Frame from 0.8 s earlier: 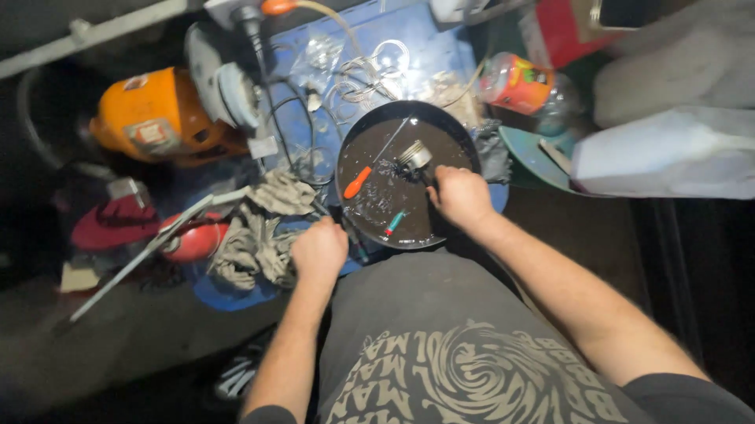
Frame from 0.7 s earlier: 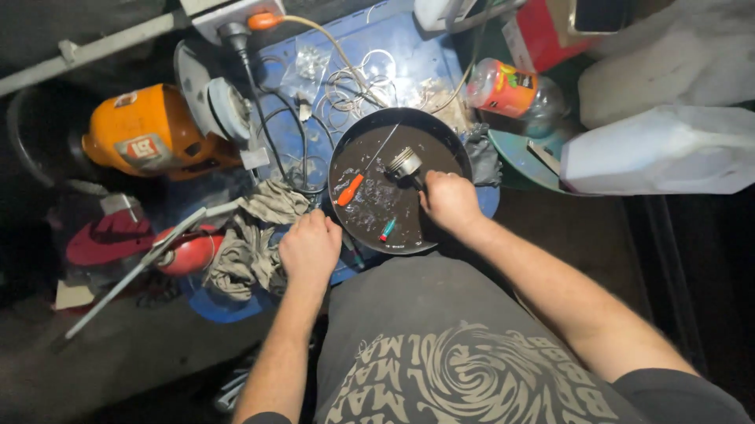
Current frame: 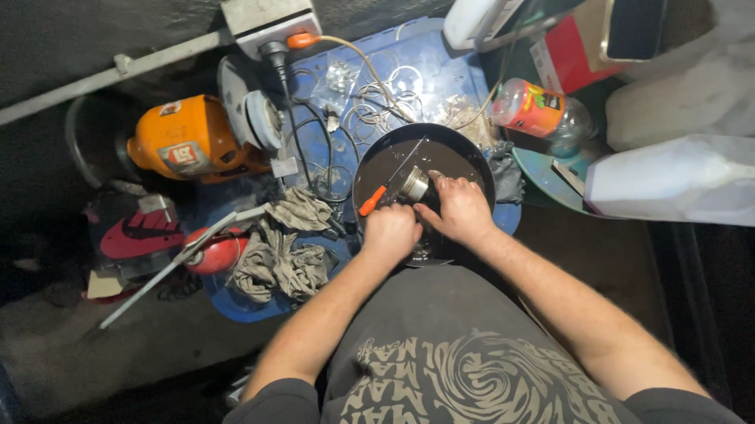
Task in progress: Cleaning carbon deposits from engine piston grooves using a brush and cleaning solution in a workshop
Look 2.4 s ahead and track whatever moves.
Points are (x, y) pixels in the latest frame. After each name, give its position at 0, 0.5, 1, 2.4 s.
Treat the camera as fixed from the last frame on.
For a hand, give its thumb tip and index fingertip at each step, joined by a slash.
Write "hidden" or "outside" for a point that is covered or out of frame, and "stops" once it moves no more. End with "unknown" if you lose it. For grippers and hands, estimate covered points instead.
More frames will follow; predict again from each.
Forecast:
small teal-handled tool with red end: (405, 224) (404, 214) (399, 197) (398, 192)
left hand: (417, 231)/(405, 220) (402, 231)/(392, 221) (401, 207)/(397, 202) (394, 208)/(394, 194)
right hand: (421, 208)/(434, 174) (414, 198)/(432, 174) (416, 190)/(426, 169) (410, 191)/(433, 173)

